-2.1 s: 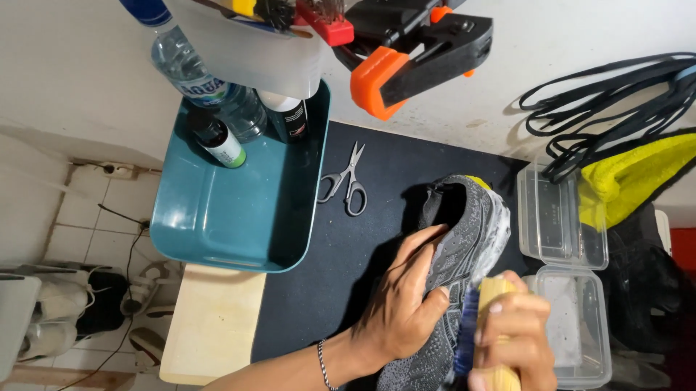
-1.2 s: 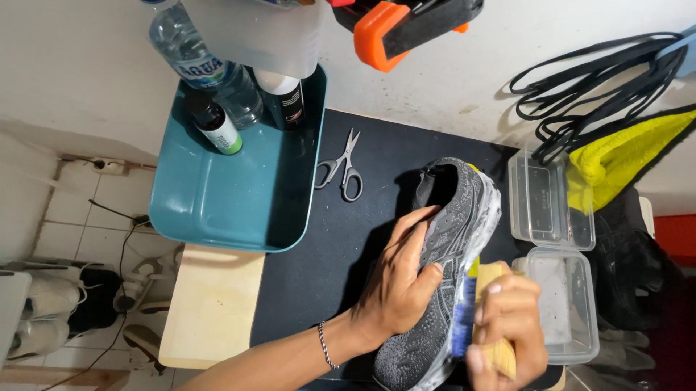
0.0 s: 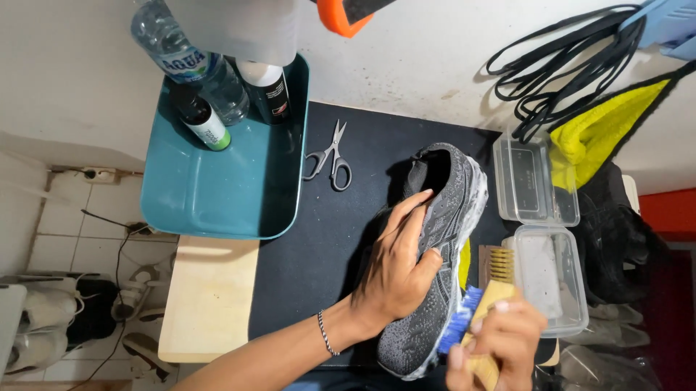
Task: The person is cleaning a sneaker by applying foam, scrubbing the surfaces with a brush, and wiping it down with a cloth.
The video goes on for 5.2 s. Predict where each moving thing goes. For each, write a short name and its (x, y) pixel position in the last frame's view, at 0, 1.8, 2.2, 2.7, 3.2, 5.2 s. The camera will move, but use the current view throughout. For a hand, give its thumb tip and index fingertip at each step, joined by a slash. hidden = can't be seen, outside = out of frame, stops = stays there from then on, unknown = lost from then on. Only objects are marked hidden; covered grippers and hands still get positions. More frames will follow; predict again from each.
gray knit sneaker: (440, 258) (441, 251) (442, 254) (441, 256) (452, 259) (487, 247)
wooden brush with blue bristles: (478, 329) hidden (480, 359) (490, 352) (502, 347) (560, 380)
left hand: (426, 248)/(432, 200) (429, 247)/(432, 205) (431, 249)/(427, 198) (368, 318)/(369, 327) (404, 324)/(391, 302) (522, 331)/(516, 306)

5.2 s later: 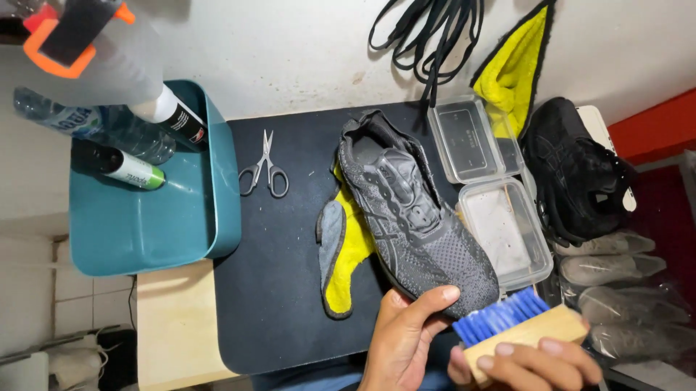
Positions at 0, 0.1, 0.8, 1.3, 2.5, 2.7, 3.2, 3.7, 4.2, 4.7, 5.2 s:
gray knit sneaker: (413, 217) (413, 219) (409, 218) (406, 217) (397, 220) (402, 211) (398, 212) stops
wooden brush with blue bristles: (515, 329) (514, 331) (525, 305) (538, 306) (514, 329) (511, 332) (487, 341) (508, 325) (485, 343) (522, 312) (476, 341)
left hand: (453, 291)/(453, 268) (456, 291)/(454, 266) (448, 293)/(447, 273) (444, 293)/(440, 268) (437, 292)/(434, 265) (443, 286)/(447, 264) stops
right hand: (449, 350)/(487, 369) (457, 353)/(482, 361) (467, 330)/(488, 339) (507, 339)/(540, 341) unknown

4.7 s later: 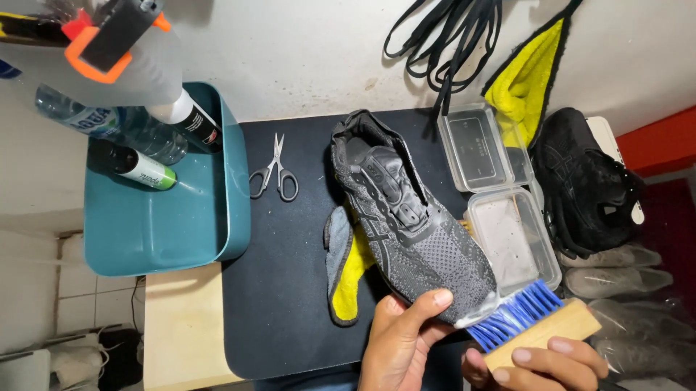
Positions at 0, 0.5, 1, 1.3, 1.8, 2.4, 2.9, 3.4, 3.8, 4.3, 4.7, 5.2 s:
gray knit sneaker: (406, 217) (406, 221) (406, 224) (405, 222) (394, 232) (352, 256) (332, 256) (321, 255) (326, 247) (313, 232) stops
wooden brush with blue bristles: (531, 326) (481, 354) (503, 327) (482, 352) (493, 286) (430, 298) (409, 329) (427, 266) (419, 146) (410, 133) (402, 127) (414, 110)
yellow and gray cloth: (346, 258) (346, 258) (346, 258) (346, 258) (346, 258) (346, 258) (346, 258) (346, 258) (346, 258) (346, 258) (346, 258) (369, 205)
left hand: (446, 297)/(450, 273) (450, 294)/(454, 274) (447, 303)/(450, 286) (445, 302)/(448, 280) (422, 315)/(422, 286) (342, 335)/(358, 313) (293, 309)/(282, 272) (300, 209)/(296, 191) (323, 202)/(328, 187) (301, 211)/(298, 196) (293, 215)/(304, 198) (289, 218)/(298, 197)
right hand: (468, 352)/(502, 381) (488, 340)/(528, 359) (470, 339)/(500, 359) (472, 363)/(474, 381) (488, 322)/(509, 326) (458, 310)/(458, 301) (393, 312)/(379, 299) (451, 224)/(429, 231) (453, 125)/(425, 121) (422, 132)/(428, 132) (423, 134)/(425, 126) (377, 165)/(386, 140)

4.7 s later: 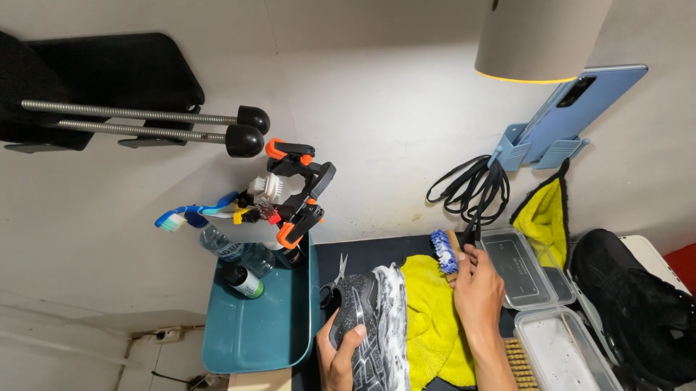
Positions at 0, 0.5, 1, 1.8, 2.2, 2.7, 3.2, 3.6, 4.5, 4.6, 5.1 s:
gray knit sneaker: (373, 342) (372, 340) (381, 344) (393, 351) (393, 354) (380, 356) (384, 353) (386, 351) (380, 352) (383, 350) (388, 356)
yellow and gray cloth: (433, 324) (425, 318) (442, 315) (440, 304) (437, 282) (421, 308) (426, 298) (439, 273) (421, 299) (430, 292) (470, 271)
left hand: (362, 325)/(368, 309) (359, 328)/(362, 309) (367, 340)/(354, 317) (372, 340)/(366, 328) (373, 349)/(370, 335) (369, 327)/(370, 335) (371, 333)/(357, 349) (374, 339)/(355, 354) (366, 323)/(365, 336) (370, 328)/(360, 348) (370, 356)/(354, 356)
right hand: (464, 256)/(465, 248) (427, 281)/(433, 259) (451, 263)/(438, 272) (447, 285)/(421, 288) (470, 273)/(445, 266) (443, 282)/(420, 293) (461, 276)/(434, 278) (490, 268)/(468, 254) (432, 294)/(417, 293) (452, 279)/(436, 277) (517, 272)/(499, 249)

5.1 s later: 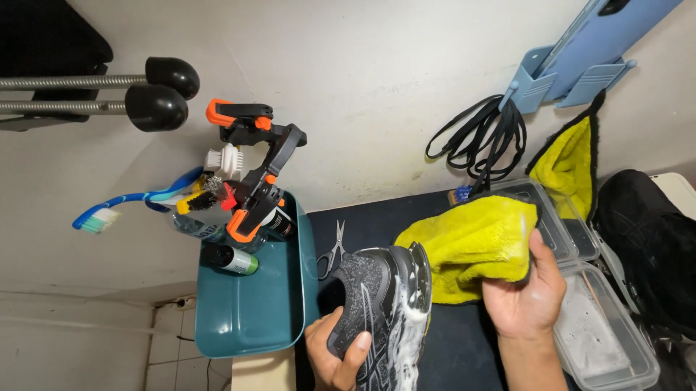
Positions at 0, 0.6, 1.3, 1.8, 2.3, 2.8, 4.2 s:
yellow and gray cloth: (473, 244) (427, 262) (442, 268) (423, 266) (455, 281) (434, 289) (420, 264)
left hand: (366, 334)/(351, 331) (369, 298)/(368, 310) (361, 297)/(365, 311) (366, 298)/(364, 314) (361, 297)/(360, 318) (362, 297)/(360, 318) (371, 300)/(370, 316)
right hand: (532, 233)/(510, 206) (403, 276)/(390, 251) (467, 250)/(458, 235) (420, 283)/(400, 257) (494, 259)/(474, 251) (461, 282)/(429, 250) (424, 252)/(420, 234)

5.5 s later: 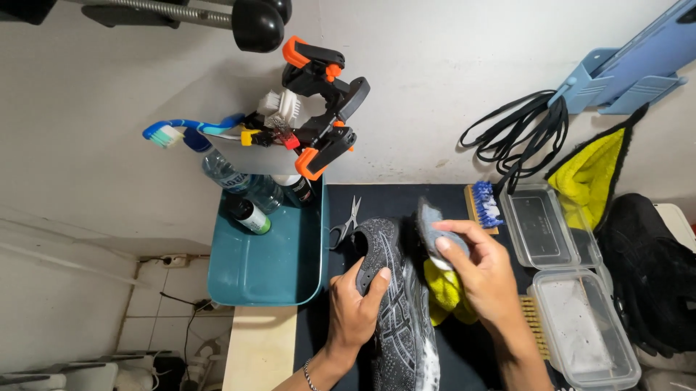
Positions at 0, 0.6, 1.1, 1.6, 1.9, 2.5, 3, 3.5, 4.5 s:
yellow and gray cloth: (440, 266) (423, 308) (431, 320) (412, 264) (419, 252) (415, 290) (462, 307) (427, 263) (468, 382)
left hand: (386, 271)/(384, 285) (379, 267)/(384, 272) (377, 269)/(382, 263) (376, 269)/(380, 269) (376, 267)/(381, 268) (371, 269)/(373, 278) (377, 278)/(378, 295) (370, 268)/(378, 270) (382, 289)/(382, 302)
right hand: (442, 244)/(435, 237) (411, 327)/(413, 328) (419, 333)/(426, 330) (399, 272)/(409, 274) (403, 245)/(411, 251) (399, 297)/(411, 297) (472, 290)/(472, 284) (413, 276)/(414, 272) outside

